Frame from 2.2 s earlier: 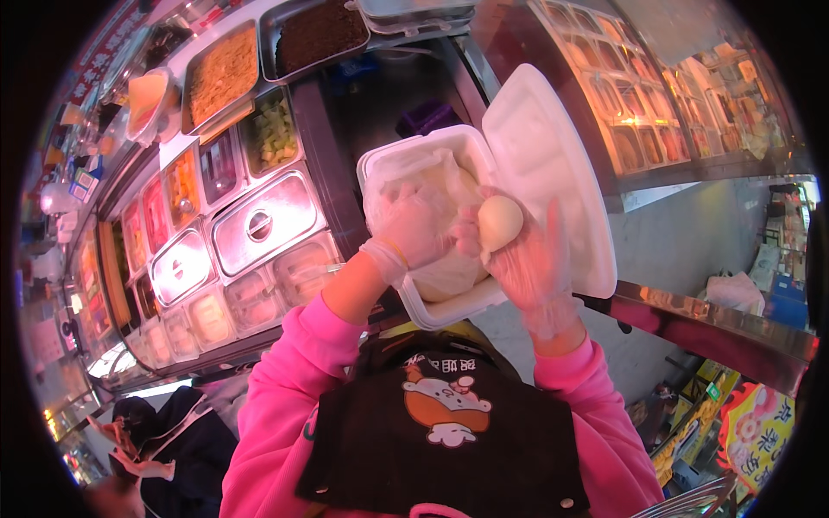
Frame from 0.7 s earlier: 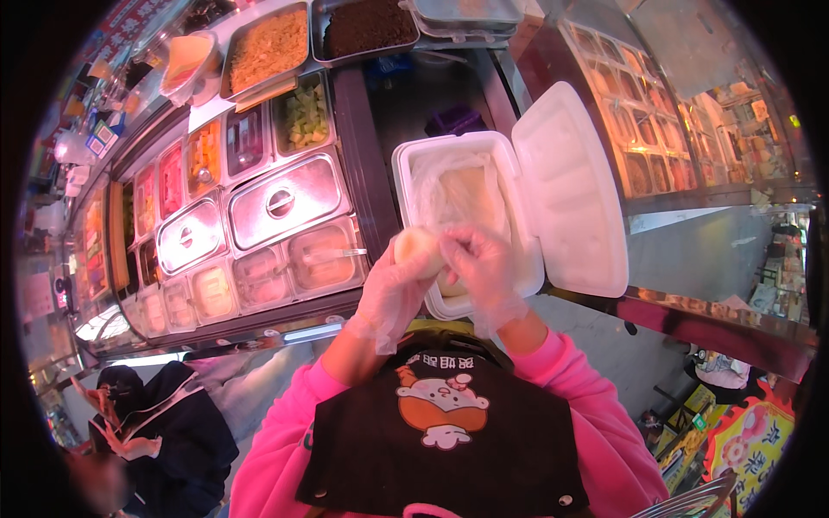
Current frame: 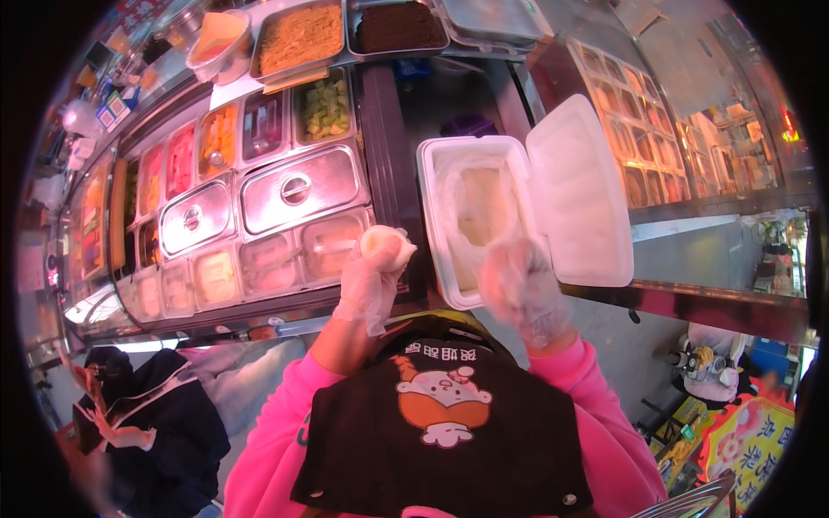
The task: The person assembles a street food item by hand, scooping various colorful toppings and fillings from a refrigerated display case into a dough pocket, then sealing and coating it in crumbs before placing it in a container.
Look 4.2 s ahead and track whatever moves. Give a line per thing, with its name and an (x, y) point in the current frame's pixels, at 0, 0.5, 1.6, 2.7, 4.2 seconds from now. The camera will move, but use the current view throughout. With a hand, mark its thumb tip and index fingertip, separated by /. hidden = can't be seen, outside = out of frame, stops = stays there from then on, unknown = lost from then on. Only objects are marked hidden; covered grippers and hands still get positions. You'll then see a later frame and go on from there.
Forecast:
white dough piece: (385, 246) (354, 273) (372, 309) (375, 303) (374, 284)
left hand: (395, 241)/(393, 229) (343, 258)/(358, 252) (355, 304)/(376, 280) (387, 352)/(374, 274) (323, 282)/(359, 260)
right hand: (516, 295)/(521, 287) (473, 234)/(478, 226) (388, 289)/(379, 251) (427, 239)/(386, 265) (576, 192)/(595, 166)

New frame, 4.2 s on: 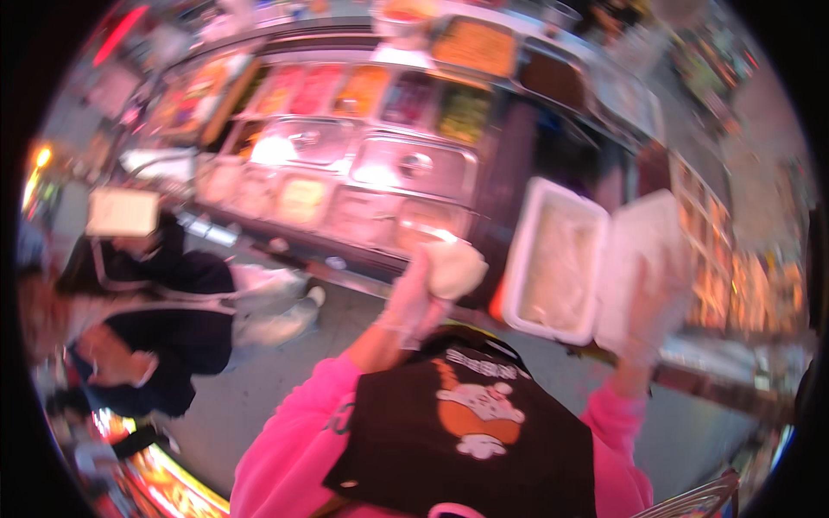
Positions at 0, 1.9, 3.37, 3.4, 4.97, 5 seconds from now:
white dough piece: (455, 268) (277, 213) (277, 195) (277, 195) (260, 193) (260, 193)
white foam box hinged lid: (640, 265) (544, 215) stops
steel pan lid: (414, 166) (394, 148) (307, 150) (306, 150) (348, 11) (350, 12)
steel pan lid: (303, 142) (303, 142) (302, 146) (302, 146) (348, 3) (350, 2)
left hand: (415, 244)/(452, 244) (259, 205)/(281, 197) (259, 192)/(280, 184) (261, 191)/(281, 184) (244, 187)/(267, 183) (244, 188)/(267, 184)
right hand: (643, 265)/(664, 250) (404, 154)/(403, 154) (342, 142)/(372, 128) (340, 142)/(372, 128) (367, 20)/(371, 23) (368, 17)/(372, 19)

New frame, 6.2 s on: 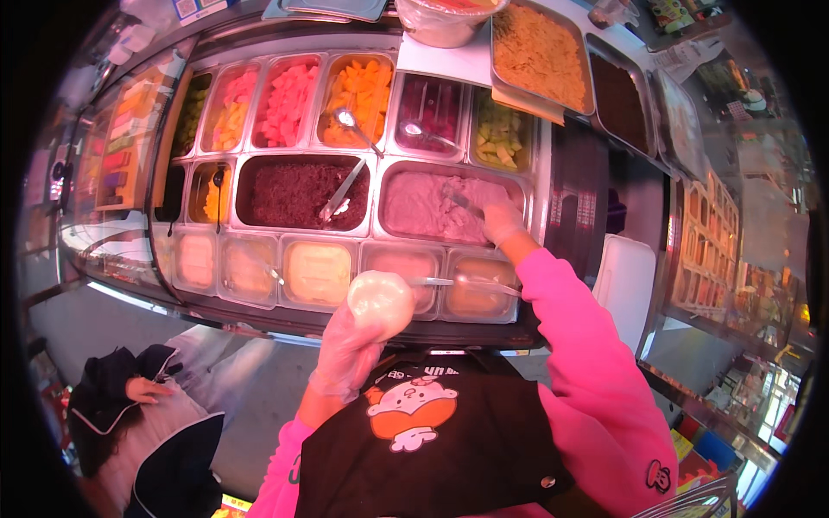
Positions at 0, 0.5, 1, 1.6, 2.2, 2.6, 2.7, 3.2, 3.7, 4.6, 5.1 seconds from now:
white dough piece: (381, 302) (401, 309) (411, 304) (423, 291) (419, 260) (404, 232) (408, 232) (401, 220) (399, 218) (397, 211) (380, 206)
metal spatula: (466, 203) (465, 219) (474, 204) (483, 207) (469, 232) (469, 223) (469, 222) (470, 218) (468, 217) (467, 217) (488, 213)
left hand: (382, 324)/(379, 281) (382, 320)/(395, 282) (383, 303)/(405, 279) (391, 288)/(419, 270) (397, 248)/(415, 237) (387, 224)/(397, 213) (388, 221)/(399, 211) (377, 204)/(396, 199) (383, 203)/(393, 197) (385, 197)/(390, 191) (372, 196)/(376, 187)
right hand: (484, 217)/(487, 216) (474, 200)/(469, 196) (488, 213)/(488, 215) (499, 218)/(498, 219) (476, 237)/(476, 243) (477, 232)/(475, 238) (477, 230)/(474, 235) (475, 225)/(474, 228) (477, 224)/(474, 225) (478, 222)/(478, 225) (501, 221)/(500, 227)

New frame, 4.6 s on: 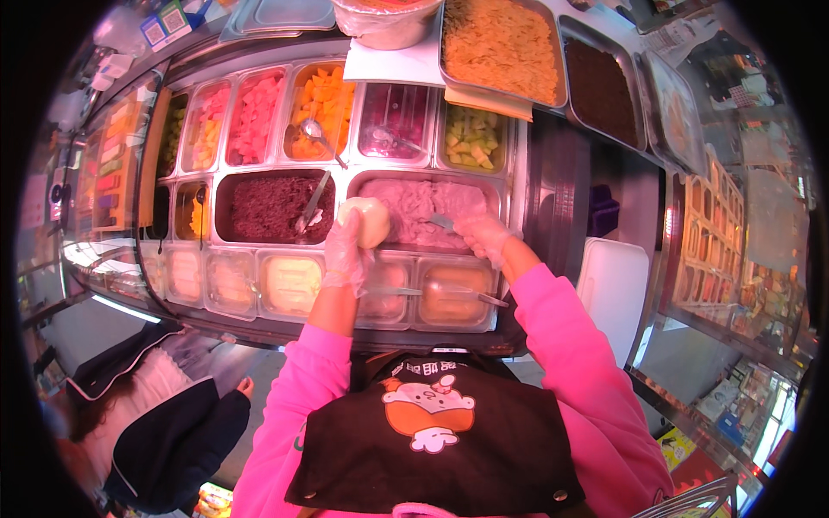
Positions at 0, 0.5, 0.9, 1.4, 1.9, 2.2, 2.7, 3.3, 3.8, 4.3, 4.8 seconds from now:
white dough piece: (365, 221) (348, 217) (431, 206) (417, 226) (385, 278) (357, 279) (340, 305) (335, 302) (276, 314) (236, 310) (238, 300)
metal spatula: (443, 221) (457, 220) (466, 228) (458, 250) (421, 343) (386, 358) (410, 373) (440, 339) (464, 224) hidden hidden
metal spatula: (312, 202) (312, 202) (312, 202) (312, 202) (312, 202) (312, 202) (312, 202) (312, 202) (312, 202) (314, 215) (329, 194)
left hand: (351, 209)/(359, 201) (339, 208)/(346, 197) (377, 185)/(434, 182) (424, 228)/(425, 205) (373, 268)/(398, 252) (337, 269)/(358, 252) (324, 296)/(330, 273) (320, 297)/(316, 283) (277, 314)/(274, 299) (232, 311)/(236, 293) (233, 308)/(242, 280)
right hand: (456, 225)/(456, 229) (474, 226)/(474, 232) (490, 260)/(488, 234) (483, 288)/(480, 259) (462, 338)/(449, 305) (447, 330)/(425, 302) (465, 340)/(444, 322) (483, 325)/(469, 305) (492, 229)/(502, 226) (341, 197)/(342, 194) (355, 194)/(359, 193)

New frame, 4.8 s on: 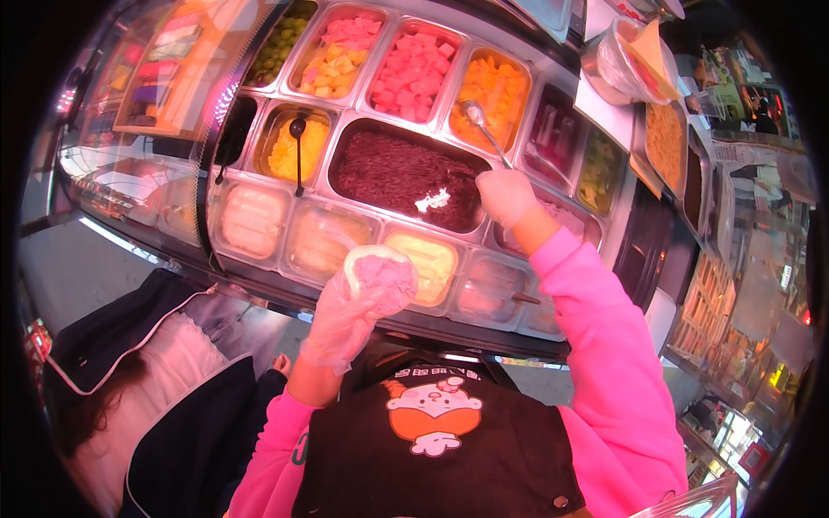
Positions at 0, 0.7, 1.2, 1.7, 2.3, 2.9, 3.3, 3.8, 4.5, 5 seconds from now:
white dough piece: (381, 278) (378, 242) (396, 194) (366, 212) (353, 227) (312, 223) (342, 240) (350, 236) (390, 212) (390, 234)
metal spatula: (471, 184) (461, 195) (452, 222) (423, 260) (403, 285) (441, 251) (461, 226) (448, 214) (448, 252) (466, 258)
left hand: (380, 288)/(383, 253) (332, 228)/(372, 215) (416, 192)/(412, 173) (371, 198)/(378, 193) (369, 210)/(369, 197) (346, 221)/(316, 199) (353, 242)/(341, 215) (337, 230)/(352, 206) (425, 215)/(399, 189) (400, 220)/(393, 202)
right hand: (491, 192)/(491, 192) (483, 195)/(484, 198) (475, 248)/(472, 252) (442, 296)/(442, 301) (428, 315)/(423, 321) (481, 304)/(475, 314) (473, 217)/(472, 218) (470, 224)/(467, 235) (459, 306)/(464, 303) (491, 305)/(486, 317)

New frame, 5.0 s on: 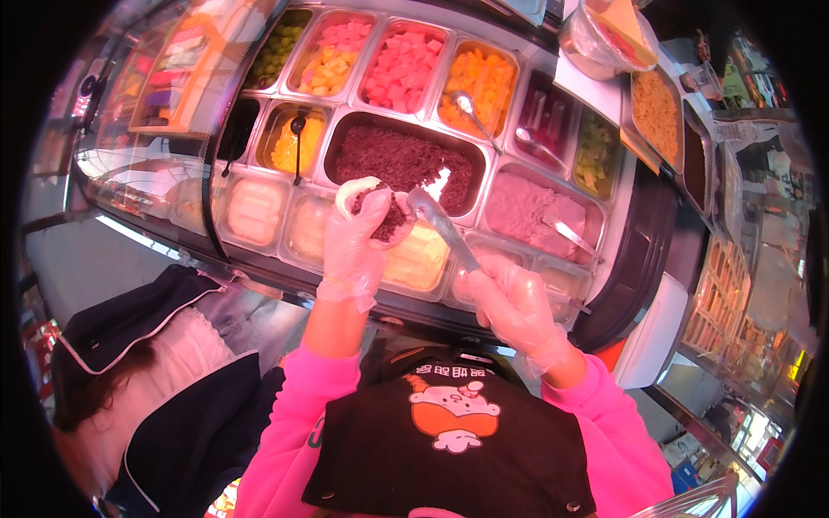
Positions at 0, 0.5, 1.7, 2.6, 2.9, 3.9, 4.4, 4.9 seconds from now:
white dough piece: (374, 211) (366, 224) (333, 240) (333, 196) (329, 278) (366, 358) (351, 344) (324, 333)
metal spatula: (446, 229) (424, 243) (461, 208) (435, 236) (457, 189) (446, 200) stops
clear plastic tub lid: (414, 258) (414, 258) (414, 258) (414, 258) (414, 258) (407, 260) (499, 281) (492, 286)
left hand: (383, 197)/(377, 181) (375, 217)/(365, 197) (323, 235)/(337, 217) (367, 208)/(337, 173) (345, 309)/(325, 245) (309, 357)/(355, 327) (297, 342)/(334, 318) (273, 334)/(309, 309)
right hand: (475, 278)/(472, 293) (455, 278)/(446, 290) (478, 213)/(483, 215) (453, 283)/(448, 284) (475, 193)/(477, 197) (446, 222)/(453, 213) (545, 259)/(551, 257) (357, 206)/(367, 199)

